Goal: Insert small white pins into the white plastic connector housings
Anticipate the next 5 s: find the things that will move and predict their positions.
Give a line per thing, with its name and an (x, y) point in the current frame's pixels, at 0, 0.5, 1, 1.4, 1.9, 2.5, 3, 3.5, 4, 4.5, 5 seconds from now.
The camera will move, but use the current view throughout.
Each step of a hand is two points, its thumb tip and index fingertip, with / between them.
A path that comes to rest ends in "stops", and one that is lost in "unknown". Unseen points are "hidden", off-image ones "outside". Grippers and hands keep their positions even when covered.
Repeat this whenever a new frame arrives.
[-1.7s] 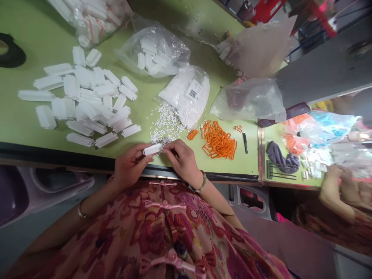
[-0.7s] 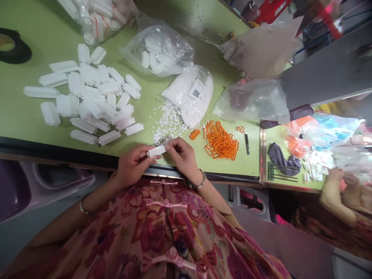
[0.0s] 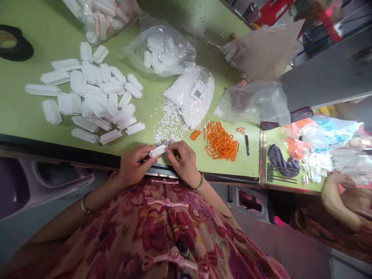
right hand: (167, 149)/(166, 152) (163, 151)/(161, 146) (164, 153)/(164, 149) (164, 154)/(164, 150) (188, 144)/(186, 145) (177, 147)/(177, 149) (177, 151)/(178, 153) (164, 150)/(167, 151) (167, 152)/(168, 155) (162, 153)/(169, 152) (170, 154)/(168, 146)

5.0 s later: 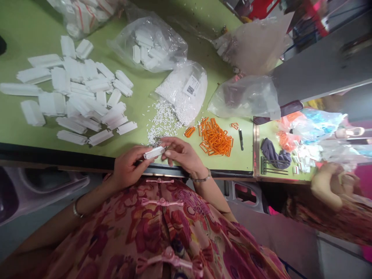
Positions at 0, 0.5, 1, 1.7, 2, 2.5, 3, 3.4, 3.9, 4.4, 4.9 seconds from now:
right hand: (164, 153)/(162, 145) (173, 146)/(172, 149) (159, 149)/(159, 152) (157, 155)/(154, 147) (156, 154)/(156, 151) (178, 141)/(175, 141) (175, 143)/(176, 145) (155, 150)/(160, 151) (155, 150)/(158, 152) (153, 154)/(154, 152) (177, 144)/(177, 146)

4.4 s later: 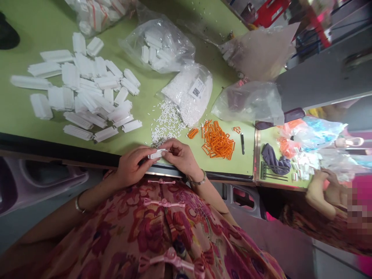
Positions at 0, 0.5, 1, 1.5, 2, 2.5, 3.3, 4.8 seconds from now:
white plastic connector housing: (158, 154) (153, 146) (155, 148) (155, 150) (156, 154) (159, 153) (156, 148) (157, 153)
left hand: (155, 157)/(156, 154) (153, 150)/(149, 145) (155, 153)/(151, 146) (154, 155)/(155, 150) (154, 156)/(158, 153) (155, 158)/(158, 154) (156, 153)/(152, 146) (153, 157)/(155, 153)
right hand: (156, 153)/(157, 151) (179, 144)/(179, 146) (173, 146)/(175, 148) (160, 150)/(159, 153) (163, 152)/(163, 157) (159, 156)/(157, 149) (169, 152)/(168, 155) (155, 152)/(155, 149)

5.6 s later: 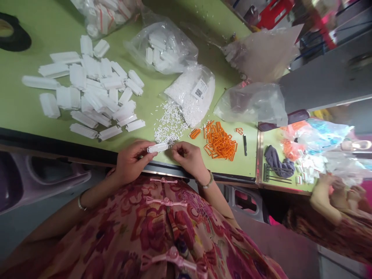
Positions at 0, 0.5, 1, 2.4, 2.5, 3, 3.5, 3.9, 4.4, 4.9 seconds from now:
white plastic connector housing: (158, 147) (157, 150) (159, 153) (157, 155) (158, 155) (161, 154) (162, 154) (149, 141) (156, 147) (156, 148)
left hand: (156, 152)/(154, 146) (156, 153)/(156, 149) (156, 156)/(158, 153) (157, 156)/(158, 154) (158, 156)/(159, 153) (157, 156)/(161, 153) (156, 156)/(159, 153) (146, 147)/(145, 140) (153, 152)/(152, 145) (152, 153)/(153, 147)
right hand: (170, 151)/(171, 154) (160, 148)/(159, 149) (159, 152)/(156, 150) (158, 151)/(159, 155) (158, 153)/(159, 153) (158, 154)/(158, 152) (158, 157)/(158, 151) (180, 143)/(179, 139) (172, 148)/(169, 149) (168, 151)/(170, 152)

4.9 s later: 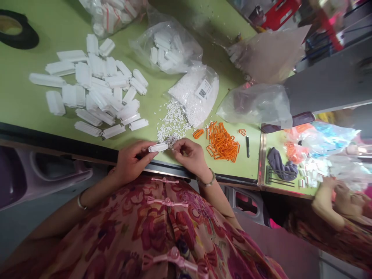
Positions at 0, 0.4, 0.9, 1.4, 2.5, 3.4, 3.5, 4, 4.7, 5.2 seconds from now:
white plastic connector housing: (158, 147) (157, 150) (156, 150) (148, 142) (152, 150) (156, 154) (155, 153) (153, 152) (155, 153) (156, 154)
left hand: (155, 152)/(156, 146) (154, 153)/(156, 149) (154, 153)/(156, 150) (144, 146)/(145, 140) (150, 153)/(155, 148) (153, 155)/(158, 151) (152, 154)/(157, 151) (153, 154)/(156, 149) (154, 155)/(156, 154) (155, 155)/(156, 154)
right hand: (171, 151)/(172, 151) (157, 150)/(158, 151) (160, 155)/(153, 155) (172, 148)/(167, 148) (155, 152)/(152, 155) (155, 153)/(156, 153) (156, 154)/(155, 153) (156, 155)/(152, 155) (154, 155)/(157, 154) (150, 156)/(158, 154)

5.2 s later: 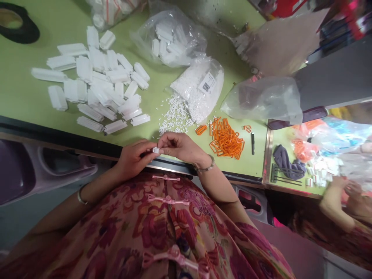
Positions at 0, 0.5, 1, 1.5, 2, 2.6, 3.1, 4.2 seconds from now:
white plastic connector housing: (156, 150) (165, 152) (135, 131) (151, 140) (152, 143) (153, 143) (140, 134) (144, 140)
left hand: (155, 151)/(156, 150) (169, 155)/(169, 154) (133, 136)/(129, 130) (147, 146)/(147, 140) (150, 148)/(150, 143) (149, 149)/(149, 144) (137, 139)/(134, 133) (144, 146)/(143, 140)
right hand: (150, 152)/(159, 150) (157, 158)/(169, 154) (164, 150)/(161, 151) (162, 147)/(163, 149) (149, 145)/(150, 145) (155, 143)/(153, 140) (150, 138)/(151, 142) (149, 148)/(140, 145)

